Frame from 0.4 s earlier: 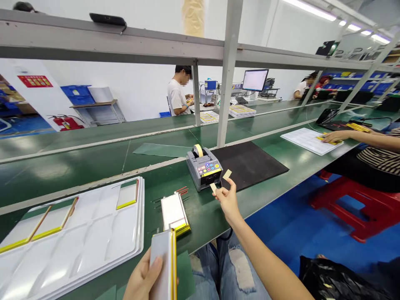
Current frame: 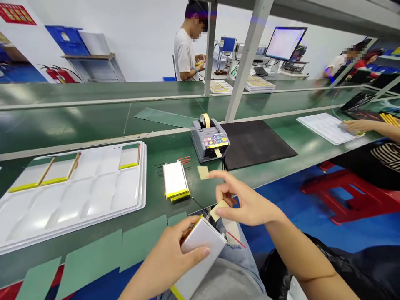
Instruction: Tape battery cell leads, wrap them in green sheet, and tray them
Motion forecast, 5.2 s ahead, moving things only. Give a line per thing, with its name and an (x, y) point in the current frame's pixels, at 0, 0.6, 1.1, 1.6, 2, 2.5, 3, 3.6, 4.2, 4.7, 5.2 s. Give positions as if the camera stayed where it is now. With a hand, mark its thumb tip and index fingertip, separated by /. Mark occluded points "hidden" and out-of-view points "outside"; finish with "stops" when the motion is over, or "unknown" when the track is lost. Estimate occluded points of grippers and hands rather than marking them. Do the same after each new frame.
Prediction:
silver battery cell with yellow edges: (198, 257) (201, 263) (192, 258) (193, 264) (193, 259) (199, 234) (200, 233) (201, 237) (200, 239) (192, 233) (196, 234)
beige tape strip: (203, 172) (195, 188) (222, 208) (226, 233) (221, 227) hidden hidden hidden hidden (211, 209) (211, 220)
beige tape strip: (218, 210) (218, 215) (205, 211) (208, 217) (207, 215) (207, 211) (203, 221) (206, 224) (204, 227) (194, 220) (197, 226)
left hand: (211, 246)/(210, 222) (212, 251)/(213, 229) (203, 245)/(202, 221) (204, 251)/(205, 223) (202, 247)/(202, 226) (201, 238)/(197, 218) (202, 237)/(199, 218) (200, 242)/(200, 221) (201, 242)/(198, 224) (195, 236)/(188, 221) (197, 241)/(192, 222)
right hand: (218, 211)/(207, 176) (216, 222)/(198, 189) (223, 213)/(224, 206) (222, 238)/(231, 227) (216, 239)/(221, 220) (210, 215)/(208, 211) (205, 219)/(205, 219) (208, 218)/(212, 223) (202, 224)/(205, 207) (211, 217)/(209, 214) (210, 221)/(213, 224)

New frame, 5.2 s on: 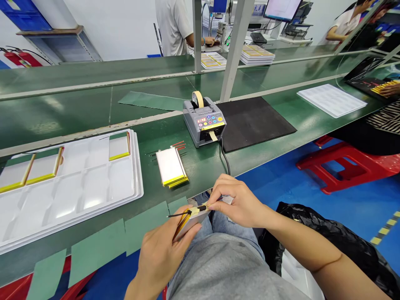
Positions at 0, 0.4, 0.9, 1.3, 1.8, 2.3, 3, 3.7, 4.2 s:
silver battery cell with yellow edges: (194, 220) (193, 222) (194, 228) (182, 228) (129, 243) (207, 242) (187, 238) (183, 241) (187, 262)
beige tape strip: (208, 205) (207, 207) (209, 211) (201, 212) (212, 216) (221, 220) hidden hidden hidden
beige tape strip: (194, 212) (193, 214) (196, 222) (185, 215) (197, 220) (206, 223) hidden hidden hidden
green insulating sheet: (177, 205) (177, 205) (177, 205) (177, 205) (177, 205) (177, 205) (177, 205) (177, 205) (178, 226)
left hand: (196, 225)/(190, 208) (193, 227)/(187, 210) (195, 230)/(189, 217) (186, 226)/(177, 213) (129, 227)/(130, 219) (216, 239)/(214, 225) (192, 231)/(190, 227) (187, 229)/(187, 227) (184, 233)/(187, 226)
right hand: (208, 206)/(211, 209) (210, 205)/(211, 208) (206, 212)/(206, 207) (202, 210)/(192, 207) (184, 223)/(189, 234) (216, 233)/(209, 226) (189, 233)/(186, 225) (187, 226)/(183, 225) (191, 233)/(187, 240)

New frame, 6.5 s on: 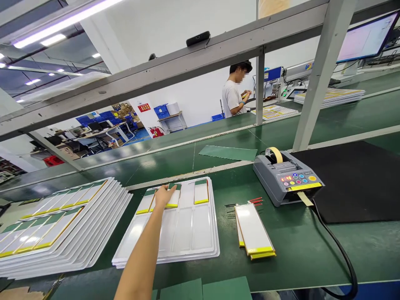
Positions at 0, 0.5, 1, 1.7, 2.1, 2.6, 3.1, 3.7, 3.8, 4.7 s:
silver battery cell with yellow edges: (253, 228) (253, 228) (252, 224) (234, 235) (251, 290) outside outside outside outside outside
beige tape strip: (305, 198) (305, 198) (305, 198) (334, 210) (345, 187) (306, 232) (293, 248) (333, 242) (332, 261) (324, 247)
beige tape strip: hidden hidden hidden hidden (309, 194) outside outside outside outside outside
left hand: (173, 187)/(169, 187) (178, 193)/(173, 189) (257, 226)/(234, 206) (243, 230)/(228, 215) (254, 266)/(251, 268) outside outside outside outside outside

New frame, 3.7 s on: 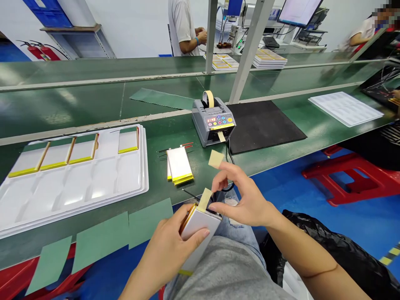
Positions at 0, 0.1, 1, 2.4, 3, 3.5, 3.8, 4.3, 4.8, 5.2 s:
silver battery cell with yellow edges: (197, 239) (197, 232) (195, 228) (186, 249) (188, 226) (190, 229) (190, 229) (189, 232) (198, 256) (193, 232)
beige tape strip: (216, 159) (210, 171) (211, 165) (215, 217) (204, 205) (205, 212) (206, 212) (207, 214) (217, 240) (207, 220)
beige tape strip: (204, 200) (204, 198) (199, 210) (199, 211) (193, 214) (192, 221) (190, 224) (190, 228) (202, 251) (193, 226)
left hand: (206, 227)/(202, 212) (205, 225)/(200, 207) (201, 228)/(195, 208) (199, 234)/(198, 219) (195, 228)/(188, 211) (194, 229)/(187, 216) (194, 231)/(188, 215) (192, 232)/(188, 218) (202, 253)/(205, 238) (197, 233)/(194, 220)
right hand: (210, 207)/(210, 167) (209, 204)/(211, 175) (217, 200)/(215, 178) (213, 228)/(217, 209) (206, 205)/(205, 204) (208, 212)/(210, 212) (209, 210)/(210, 210) (208, 215)/(210, 218) (219, 248)/(211, 217) (201, 223)/(199, 219)

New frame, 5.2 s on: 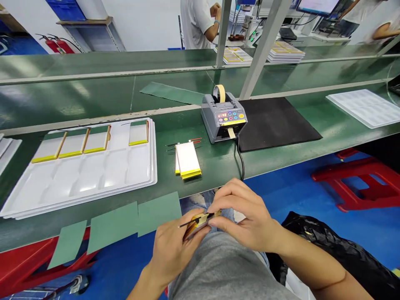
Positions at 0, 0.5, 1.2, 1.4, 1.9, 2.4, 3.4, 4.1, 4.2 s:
silver battery cell with yellow edges: (199, 225) (200, 231) (216, 235) (206, 238) (177, 242) (174, 242) (173, 244) (184, 232) (190, 233)
green insulating sheet: (169, 208) (169, 208) (169, 208) (169, 208) (169, 208) (169, 208) (168, 210) (198, 220) (203, 225)
left hand: (206, 226)/(202, 214) (205, 230)/(206, 217) (222, 221)/(213, 206) (210, 217)/(206, 215) (181, 226)/(176, 224) (178, 227)/(176, 225) (169, 218)/(172, 233) (195, 232)/(175, 199) (201, 236)/(179, 198)
right hand: (213, 218)/(211, 213) (211, 222)/(213, 230) (240, 189)/(229, 191) (218, 219)/(211, 216) (179, 227)/(179, 222) (177, 229)/(177, 221) (174, 215)/(180, 220) (211, 210)/(212, 197) (212, 212)/(220, 212)

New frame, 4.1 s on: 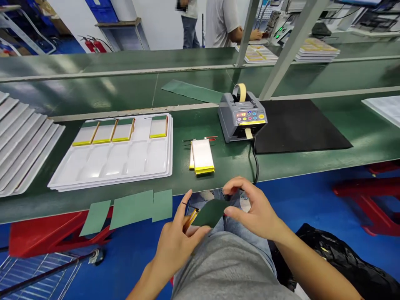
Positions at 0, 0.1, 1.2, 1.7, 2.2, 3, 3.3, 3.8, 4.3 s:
silver battery cell with yellow edges: (197, 222) (203, 224) (150, 198) (110, 127) (130, 133) (137, 133) (138, 133) (134, 130) (133, 129)
green insulating sheet: (211, 213) (215, 218) (154, 177) (118, 118) (137, 124) (141, 123) (141, 124) (136, 122) (137, 121)
left hand: (207, 224)/(189, 191) (212, 229)/(194, 190) (152, 176)/(152, 181) (119, 113)/(115, 112) (133, 120)/(130, 121) (135, 122)/(132, 122) (135, 122)/(130, 121) (140, 129)/(135, 123) (145, 131)/(141, 123)
right hand: (225, 205)/(226, 193) (226, 207)/(234, 208) (221, 200)/(226, 206) unknown

